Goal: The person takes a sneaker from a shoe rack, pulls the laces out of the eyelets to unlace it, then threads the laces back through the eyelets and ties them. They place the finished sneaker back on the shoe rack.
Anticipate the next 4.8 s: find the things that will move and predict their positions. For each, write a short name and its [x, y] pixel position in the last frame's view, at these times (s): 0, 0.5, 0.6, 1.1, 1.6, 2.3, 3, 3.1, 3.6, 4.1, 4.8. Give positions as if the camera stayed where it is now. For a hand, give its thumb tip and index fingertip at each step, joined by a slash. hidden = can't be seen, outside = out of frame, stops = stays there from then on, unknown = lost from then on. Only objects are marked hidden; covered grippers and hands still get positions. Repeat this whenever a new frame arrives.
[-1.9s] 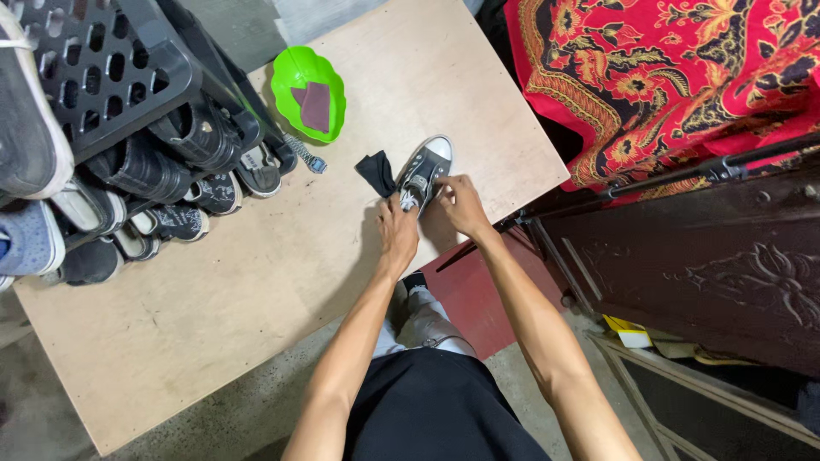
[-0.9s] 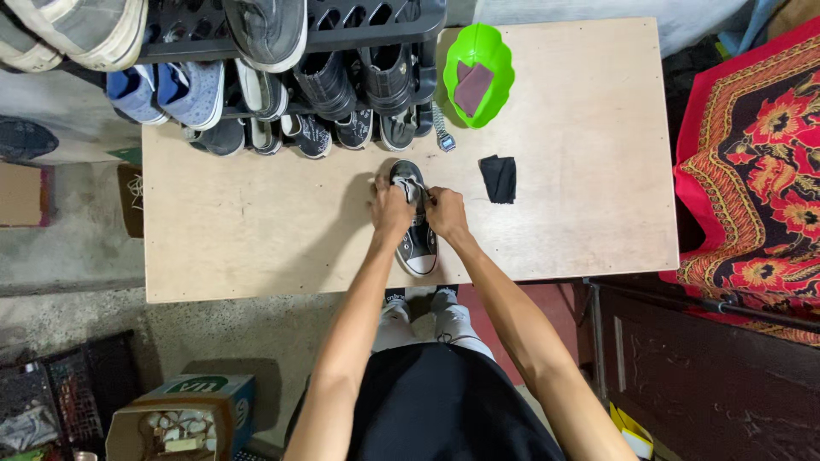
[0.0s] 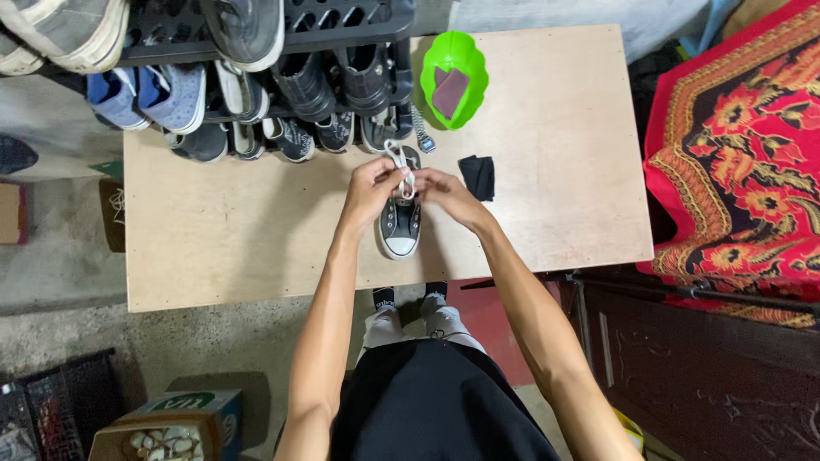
white shoelace: [402, 172] [454, 185] [476, 194] [462, 203] [445, 211] [444, 219] [449, 222] [449, 225] [376, 227] [396, 225] [414, 214]
left hand: [405, 169]/[408, 169] [431, 182]/[425, 183] [447, 216]/[438, 201] [469, 204]/[462, 199] [429, 202]/[426, 192] [390, 230]/[388, 223] [381, 230]/[387, 226] [381, 227]/[385, 226] [326, 221]/[326, 217] [355, 209]/[358, 199] [395, 215]/[396, 212]
right hand: [422, 195]/[409, 180] [510, 199]/[497, 186] [527, 194]/[514, 180] [485, 181]/[478, 176] [439, 203]/[437, 194] [407, 231]/[407, 227] [401, 236]/[399, 226] [401, 234]/[400, 227] [411, 231]/[407, 222] [431, 214]/[424, 210] [461, 214]/[453, 212]

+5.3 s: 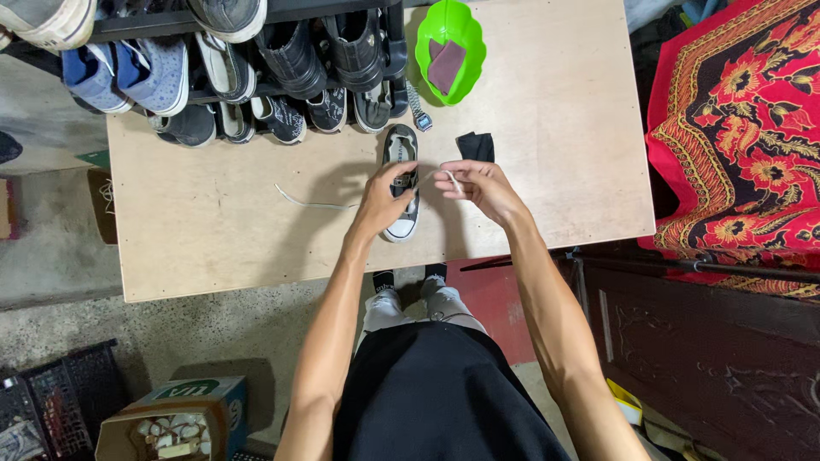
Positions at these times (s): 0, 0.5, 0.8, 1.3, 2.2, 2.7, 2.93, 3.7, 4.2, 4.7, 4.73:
white shoelace: [416, 187] [410, 199] [382, 201] [366, 205] [413, 206] [427, 202] [414, 203] [401, 206] stops
left hand: [411, 191]/[417, 164] [427, 166]/[432, 160] [381, 181]/[382, 179] [411, 206]/[412, 208] [412, 212]/[411, 203] [381, 196]/[385, 183] [380, 211]/[379, 201] [385, 209]/[384, 197] stops
right hand: [463, 173]/[446, 168] [457, 178]/[437, 172] [431, 188]/[427, 189] [426, 206]/[424, 206] [460, 201]/[454, 199] [503, 170]/[498, 172] [512, 159]/[509, 161] [427, 198]/[424, 194] [425, 200]/[423, 211] stops

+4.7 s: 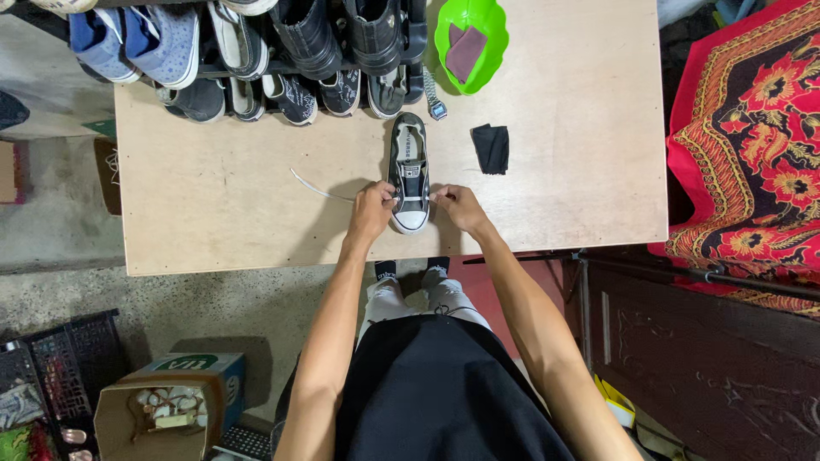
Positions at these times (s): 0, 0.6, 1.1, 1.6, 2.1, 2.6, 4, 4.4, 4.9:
white shoelace: [410, 199] [418, 203] [427, 198] [423, 187] [427, 177] [425, 202] [414, 202] [407, 202] [405, 205]
left hand: [395, 201]/[393, 191] [359, 194]/[354, 200] [388, 156]/[399, 159] [415, 160]/[411, 134] [420, 155]/[424, 146] [380, 154]/[383, 148] [407, 197]/[404, 191] [404, 201]/[401, 194] [395, 201]/[398, 194]
right hand: [436, 197]/[434, 201] [472, 185]/[478, 194] [460, 157]/[452, 154] [459, 137]/[463, 126] [454, 151]/[452, 139] [468, 136]/[464, 133] [428, 194]/[428, 192] [416, 199]/[415, 196] [419, 205]/[418, 199]

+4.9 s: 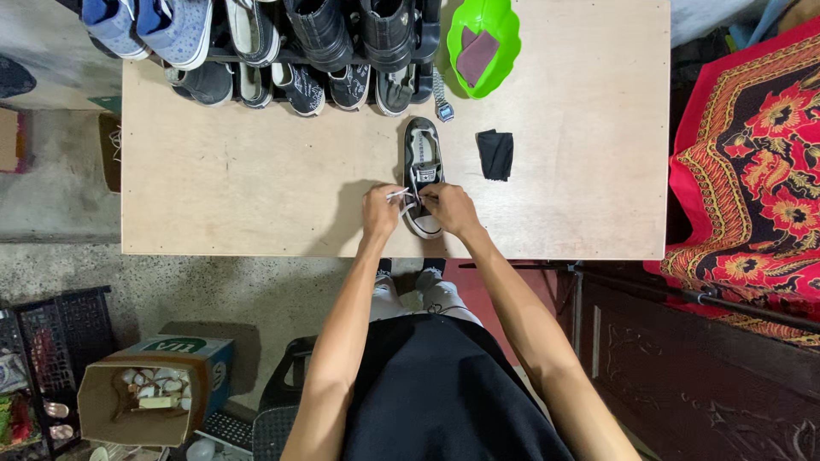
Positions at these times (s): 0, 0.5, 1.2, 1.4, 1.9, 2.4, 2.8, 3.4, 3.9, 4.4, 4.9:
white shoelace: [409, 200] [388, 196] [398, 199] [414, 197] [415, 198] [419, 192] [398, 192] [433, 198] [439, 192] [421, 198] [421, 197]
left hand: [400, 196]/[403, 188] [339, 187]/[336, 175] [383, 181]/[381, 172] [406, 200]/[406, 193] [400, 194]/[400, 189] [419, 182]/[420, 170] [428, 190]/[437, 181] [432, 195]/[438, 174] [430, 201]/[436, 183] [399, 197]/[402, 185] [383, 200]/[385, 196]
right hand: [424, 201]/[423, 195] [434, 204]/[427, 189] [451, 205]/[431, 189] [447, 202]/[432, 187] [448, 198]/[429, 188] [434, 192]/[448, 193] [445, 192]/[445, 193] [447, 195]/[445, 195] [514, 185]/[515, 182] [445, 193]/[445, 186] [462, 194]/[459, 196]

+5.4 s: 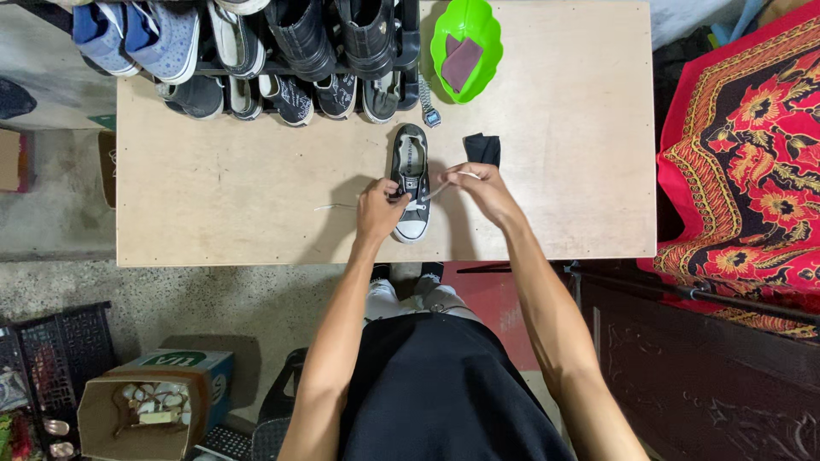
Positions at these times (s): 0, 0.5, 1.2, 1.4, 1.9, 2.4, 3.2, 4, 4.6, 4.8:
white shoelace: [420, 200] [404, 198] [400, 203] [402, 203] [394, 198] [384, 196] [396, 197] [389, 196] [411, 197] [414, 196]
left hand: [405, 196]/[394, 188] [395, 195]/[394, 187] [396, 195]/[396, 187] [395, 195]/[398, 188] [371, 193]/[375, 188] [332, 194]/[331, 189] [385, 188]/[380, 195] [369, 159]/[371, 146] [407, 187]/[407, 180] [406, 190]/[406, 184]
right hand: [454, 177]/[454, 185] [416, 194]/[413, 191] [413, 197]/[414, 200] [414, 198]/[416, 199] [416, 201]/[414, 189] [427, 207]/[408, 189] [426, 208]/[409, 187] [415, 197]/[417, 191] [424, 193]/[432, 184] [424, 193]/[432, 186]

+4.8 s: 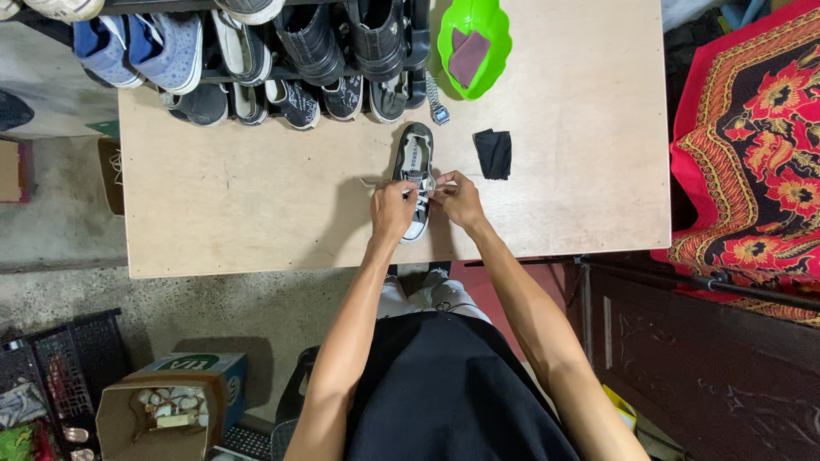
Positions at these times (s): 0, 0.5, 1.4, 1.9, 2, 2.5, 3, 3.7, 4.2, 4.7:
white shoelace: [422, 196] [424, 193] [426, 190] [423, 193] [427, 192] [432, 188] [413, 199] [416, 202] [406, 205] [409, 202]
left hand: [415, 190]/[413, 185] [418, 191]/[419, 187] [412, 191]/[415, 186] [415, 196]/[421, 181] [416, 199]/[419, 183] [412, 191]/[412, 181] [389, 193]/[391, 188] [409, 191]/[395, 182] [393, 191]/[393, 181] [390, 194]/[395, 180]
right hand: [432, 192]/[439, 184] [431, 192]/[437, 184] [432, 193]/[436, 184] [435, 199]/[431, 198] [446, 194]/[440, 195] [480, 179]/[472, 187] [481, 171]/[479, 180] [424, 184]/[420, 180] [409, 191]/[410, 187] [415, 197]/[408, 182]

